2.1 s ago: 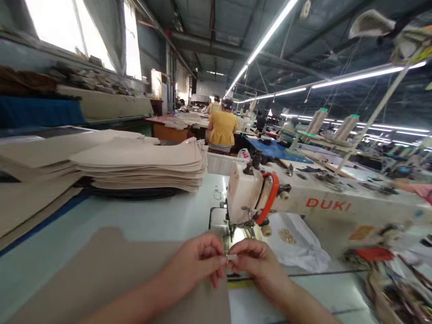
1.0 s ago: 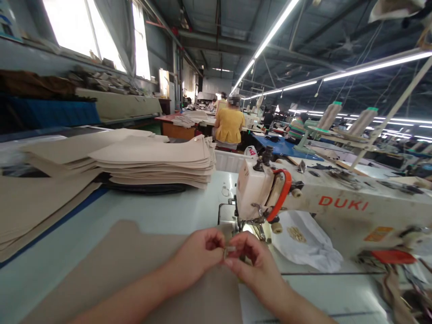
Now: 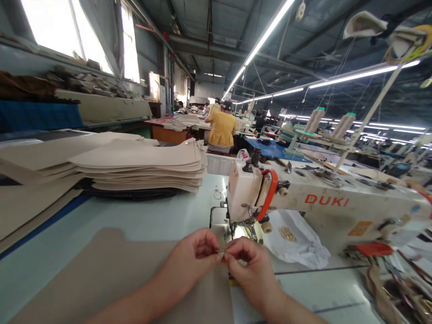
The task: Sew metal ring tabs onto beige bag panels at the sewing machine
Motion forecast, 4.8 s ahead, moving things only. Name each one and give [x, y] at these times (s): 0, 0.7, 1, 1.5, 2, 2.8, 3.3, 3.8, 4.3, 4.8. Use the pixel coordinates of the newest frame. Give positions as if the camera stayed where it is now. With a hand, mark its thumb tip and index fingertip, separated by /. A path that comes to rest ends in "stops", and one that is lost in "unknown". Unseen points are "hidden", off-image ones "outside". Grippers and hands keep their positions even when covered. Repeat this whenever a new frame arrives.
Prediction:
beige bag panel: [136, 281] [136, 281] [136, 281] [136, 281] [136, 281] [132, 301] [129, 308] [131, 308] [130, 312] [135, 312]
small beige fabric tab: [222, 253] [223, 251] [222, 254] [223, 254] [224, 255] [228, 250] [227, 253] [227, 250] [228, 247] hidden
left hand: [225, 259]/[215, 252] [223, 255]/[222, 258] [222, 256]/[219, 263] [223, 257]/[221, 264] [221, 258]/[221, 264] [199, 257]/[212, 242] [212, 279]/[219, 240] [220, 256]/[226, 256] [222, 250]/[224, 263] [223, 251]/[224, 262]

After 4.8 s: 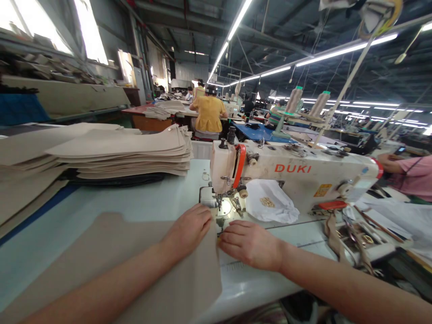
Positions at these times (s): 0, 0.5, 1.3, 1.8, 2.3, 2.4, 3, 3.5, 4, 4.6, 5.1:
beige bag panel: [135, 261] [139, 258] [142, 252] [143, 251] [144, 250] [144, 250] [138, 254] [136, 256] [154, 239] [157, 233] [154, 237]
left hand: [210, 220]/[211, 228] [211, 219]/[211, 228] [213, 218]/[212, 226] [213, 217]/[213, 226] [212, 219]/[212, 225] [212, 218]/[212, 225] [213, 221]/[213, 228] [210, 224]/[217, 226] [216, 214]/[224, 215] stops
right hand: [225, 251]/[222, 251] [216, 247]/[216, 248] [216, 249]/[213, 248] [216, 247]/[213, 248] [216, 246]/[213, 249] [216, 245]/[214, 248] [215, 241]/[215, 241] [214, 236]/[214, 235] [221, 224]/[220, 223] stops

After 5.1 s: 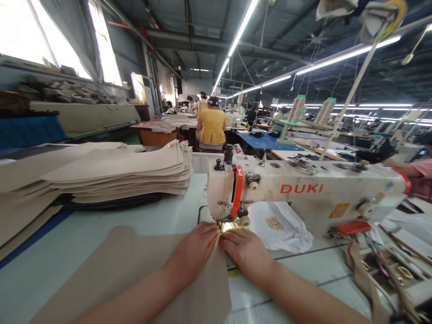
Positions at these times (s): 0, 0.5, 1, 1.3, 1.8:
beige bag panel: [143, 275] [142, 276] [142, 275] [144, 270] [146, 266]

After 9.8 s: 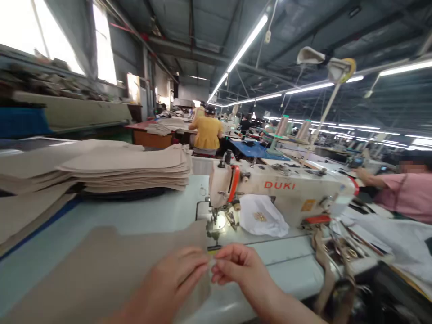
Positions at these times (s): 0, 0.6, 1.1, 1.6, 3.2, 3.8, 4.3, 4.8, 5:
small beige fabric tab: [210, 262] [217, 238] [217, 238] [218, 235] stops
left hand: [206, 266]/[212, 270] [217, 239]/[214, 245] [218, 238]/[214, 244] [217, 235]/[215, 241] stops
right hand: [217, 265]/[216, 263] [264, 215]/[260, 217] [258, 216]/[258, 220] [257, 217]/[257, 219] [255, 214]/[256, 216] [254, 213]/[255, 214] [257, 214]/[254, 212] [258, 212]/[254, 213] [253, 215]/[251, 217]

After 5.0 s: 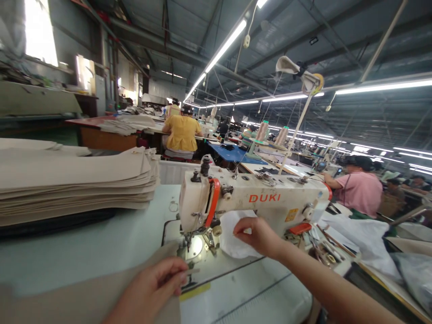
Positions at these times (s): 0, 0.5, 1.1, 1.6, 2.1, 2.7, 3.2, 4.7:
small beige fabric tab: [192, 272] [188, 269] [188, 268] [189, 266] [184, 275] [178, 280] [175, 277] [179, 272]
gold metal ring: hidden [203, 258] [200, 265] [198, 261] [191, 274] [183, 280] [180, 273] [174, 275]
left hand: [190, 277]/[190, 281] [181, 277]/[185, 276] [181, 271]/[185, 274] [181, 270]/[184, 272] [186, 276]/[183, 276] [184, 272]/[179, 277] [183, 274]/[177, 274] [172, 281]/[172, 284]
right hand: [236, 235]/[233, 238] [200, 269]/[201, 257] [200, 270]/[202, 264] [199, 266]/[198, 264] [196, 268]/[196, 270] [183, 281]/[188, 280] [179, 275]/[183, 271] [185, 276]/[186, 267]

